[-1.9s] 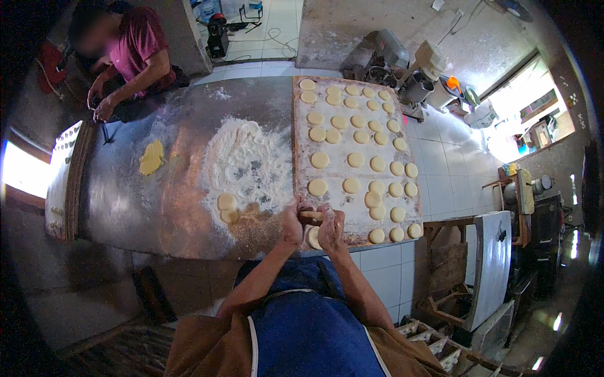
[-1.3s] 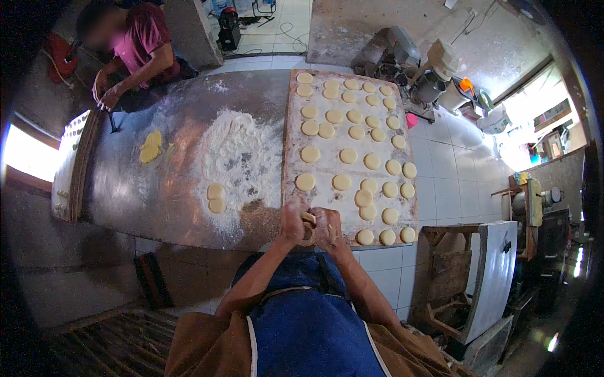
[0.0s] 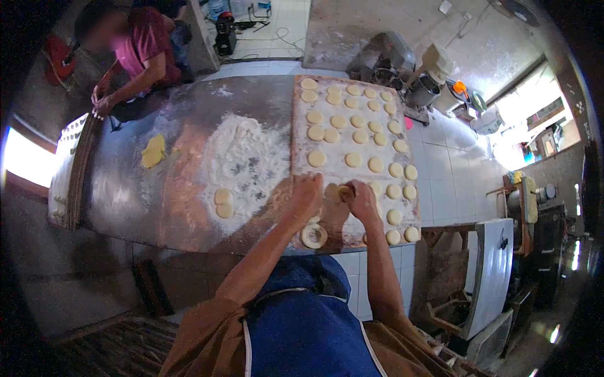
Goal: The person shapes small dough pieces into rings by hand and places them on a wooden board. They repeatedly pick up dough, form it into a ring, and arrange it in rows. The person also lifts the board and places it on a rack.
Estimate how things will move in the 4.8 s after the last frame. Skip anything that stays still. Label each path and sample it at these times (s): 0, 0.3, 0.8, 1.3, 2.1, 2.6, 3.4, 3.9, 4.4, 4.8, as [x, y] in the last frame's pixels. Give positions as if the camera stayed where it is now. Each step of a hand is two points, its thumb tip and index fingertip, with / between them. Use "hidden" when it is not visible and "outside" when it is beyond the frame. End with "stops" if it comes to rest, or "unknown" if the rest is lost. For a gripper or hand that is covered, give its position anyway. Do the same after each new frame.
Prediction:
round dough disc: [314, 181] [264, 172] [225, 178] stops
pale dough piece: [345, 191] [282, 202] [258, 193] [258, 203] [293, 201] [307, 203] [310, 182] stops
pale dough piece: [369, 200] [369, 200] [369, 200] [369, 200] [369, 200] [369, 200] [369, 200] [372, 202] [249, 192] [248, 196]
left hand: [321, 187]/[317, 176] [268, 176]/[260, 168] [253, 196]/[251, 189] [255, 207]/[256, 193] [280, 181]/[285, 188] [297, 188]/[305, 186] [298, 174]/[289, 166] [295, 182]/[289, 175] [230, 194]/[226, 191] [251, 195]/[250, 187]
right hand: [346, 194]/[346, 187] [282, 204]/[286, 199] [263, 196]/[270, 187] [265, 193]/[263, 192] [308, 185]/[297, 200] [315, 193]/[308, 205] [329, 194]/[340, 175] [364, 205]/[370, 198] [253, 192]/[262, 183] [252, 201]/[254, 185]

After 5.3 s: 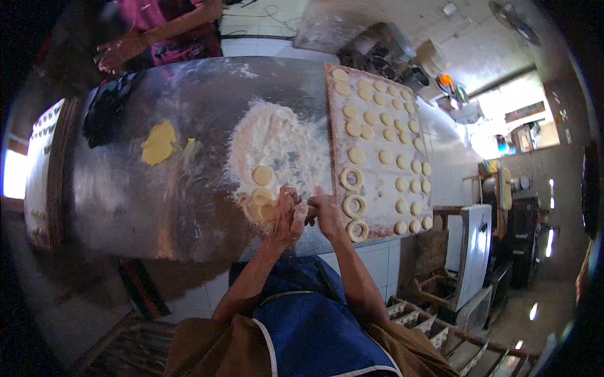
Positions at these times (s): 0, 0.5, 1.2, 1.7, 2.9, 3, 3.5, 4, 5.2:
pale dough piece: [304, 209] [333, 209] [384, 225] stops
pale dough piece: [400, 227] [400, 227] [400, 227] [399, 229] [292, 205] [294, 211] [305, 201] [346, 207] [382, 202]
left hand: [298, 201]/[295, 197] [316, 191]/[323, 202] [371, 208]/[370, 199] [373, 224]/[374, 210] [283, 205]/[275, 189] [287, 213]/[281, 196] [286, 184]/[295, 191] [330, 184]/[339, 183] [371, 194]/[369, 183]
right hand: [316, 189]/[306, 209] [340, 202]/[329, 203] [388, 229]/[395, 220] [392, 231]/[397, 227] [294, 213]/[292, 193] [300, 200]/[293, 193] [311, 192]/[303, 204] [351, 204]/[345, 209] [395, 211]/[398, 203]

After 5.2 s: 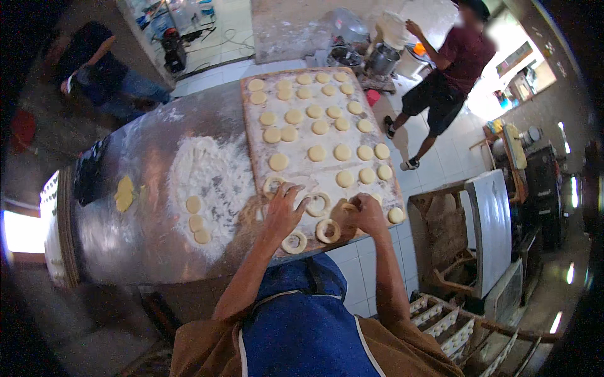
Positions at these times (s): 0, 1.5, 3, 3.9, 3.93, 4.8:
pale dough piece: [350, 205] [213, 220] [307, 179] stops
pale dough piece: [344, 178] [344, 178] [344, 178] [232, 201] [234, 201] [220, 227]
left hand: [303, 200]/[298, 188] [203, 220]/[204, 207] [290, 171]/[285, 167] [228, 231]/[224, 230] [225, 232]/[221, 231] [222, 227]/[217, 210]
right hand: [349, 211]/[352, 201] [226, 200]/[222, 218] [313, 183]/[322, 172] [237, 198]/[239, 190] [235, 197]/[238, 188] [223, 220]/[220, 209]

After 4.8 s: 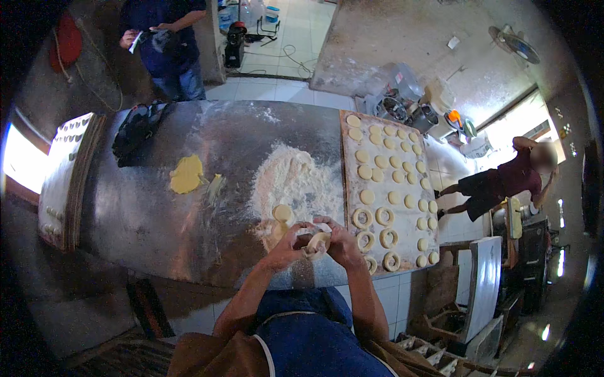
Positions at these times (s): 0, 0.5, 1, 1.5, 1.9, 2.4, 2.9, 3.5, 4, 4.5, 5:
pale dough piece: [317, 242] [333, 231] [374, 243] [393, 255] [409, 257] stops
pale dough piece: [422, 261] [422, 261] [422, 261] [422, 261] [422, 261] [416, 258] [390, 285] [325, 232] [318, 236] [323, 240] [347, 241]
round dough disc: [423, 244] [423, 244] [423, 244] [423, 244] [423, 244] [423, 244] [418, 241] [291, 221] stops
left hand: [311, 242]/[310, 225] [314, 215]/[319, 224] [365, 226]/[369, 230] [372, 231]/[378, 238] [398, 236]/[393, 241] [403, 250]/[403, 244] [410, 246]/[416, 237] [319, 242]/[312, 230] [315, 235]/[314, 227] [307, 230]/[311, 228] [337, 225]/[346, 229]
right hand: [321, 236]/[316, 225] [339, 219]/[328, 232] [379, 237]/[368, 240] [404, 250]/[394, 258] [409, 259]/[409, 259] [411, 264]/[416, 256] [389, 288]/[388, 278] [327, 234]/[335, 230] [317, 239]/[334, 224] [344, 225]/[327, 238] [357, 233]/[346, 236]

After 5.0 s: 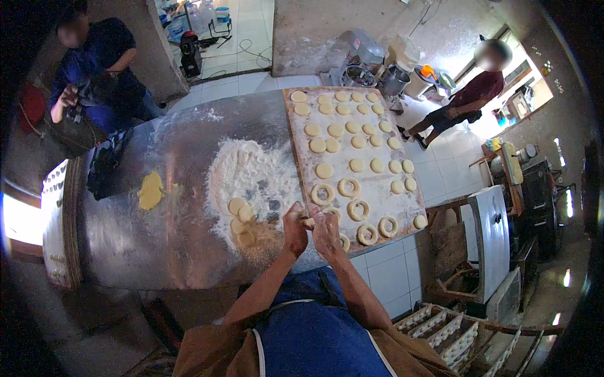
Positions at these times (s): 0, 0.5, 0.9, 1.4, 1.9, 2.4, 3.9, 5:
pale dough piece: [309, 222] [346, 220] [380, 207] stops
pale dough piece: [420, 221] [420, 221] [420, 221] [414, 221] [385, 241] [263, 227] [285, 226] [374, 203]
round dough disc: [397, 187] [397, 187] [397, 187] [397, 187] [389, 188] [238, 236] [250, 223] [250, 223]
left hand: [297, 207]/[310, 210] [330, 208]/[333, 207] [362, 194]/[356, 188] [376, 198]/[372, 188] [389, 202]/[389, 189] [245, 233]/[235, 225] [276, 214]/[282, 219] [351, 190]/[347, 186]
right hand: [314, 212]/[307, 217] [350, 217]/[345, 224] [383, 205]/[386, 211] [410, 227]/[417, 216] [381, 246]/[383, 238] [267, 231]/[267, 221] [290, 211]/[287, 229] [390, 190]/[380, 202]

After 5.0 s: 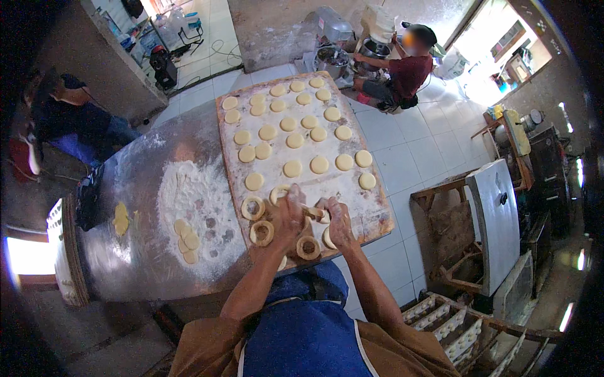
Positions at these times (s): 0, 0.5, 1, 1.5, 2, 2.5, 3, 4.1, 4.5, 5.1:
pale dough piece: [314, 213] [313, 186] stops
pale dough piece: [367, 181] [362, 181] [363, 185] [218, 234] [195, 241] [196, 251] [239, 239] [369, 230] [363, 228] [345, 236]
round dough disc: [293, 169] [293, 169] [291, 166] [180, 213] stops
left hand: [295, 197]/[294, 191] [309, 184]/[300, 177] [297, 171]/[293, 163] [188, 216]/[179, 210] [208, 239]/[210, 231] [202, 255]/[205, 235] [244, 222]/[249, 225] [353, 214]/[347, 203] [362, 227]/[360, 216] [202, 261]/[193, 258]
right hand: [324, 200]/[317, 213] [354, 194]/[367, 176] [358, 189]/[364, 179] [229, 229]/[230, 222] [213, 239]/[222, 220] [223, 230]/[228, 243] [248, 229]/[253, 239] [363, 235]/[374, 227] [364, 231]/[378, 221] [262, 242]/[266, 228]

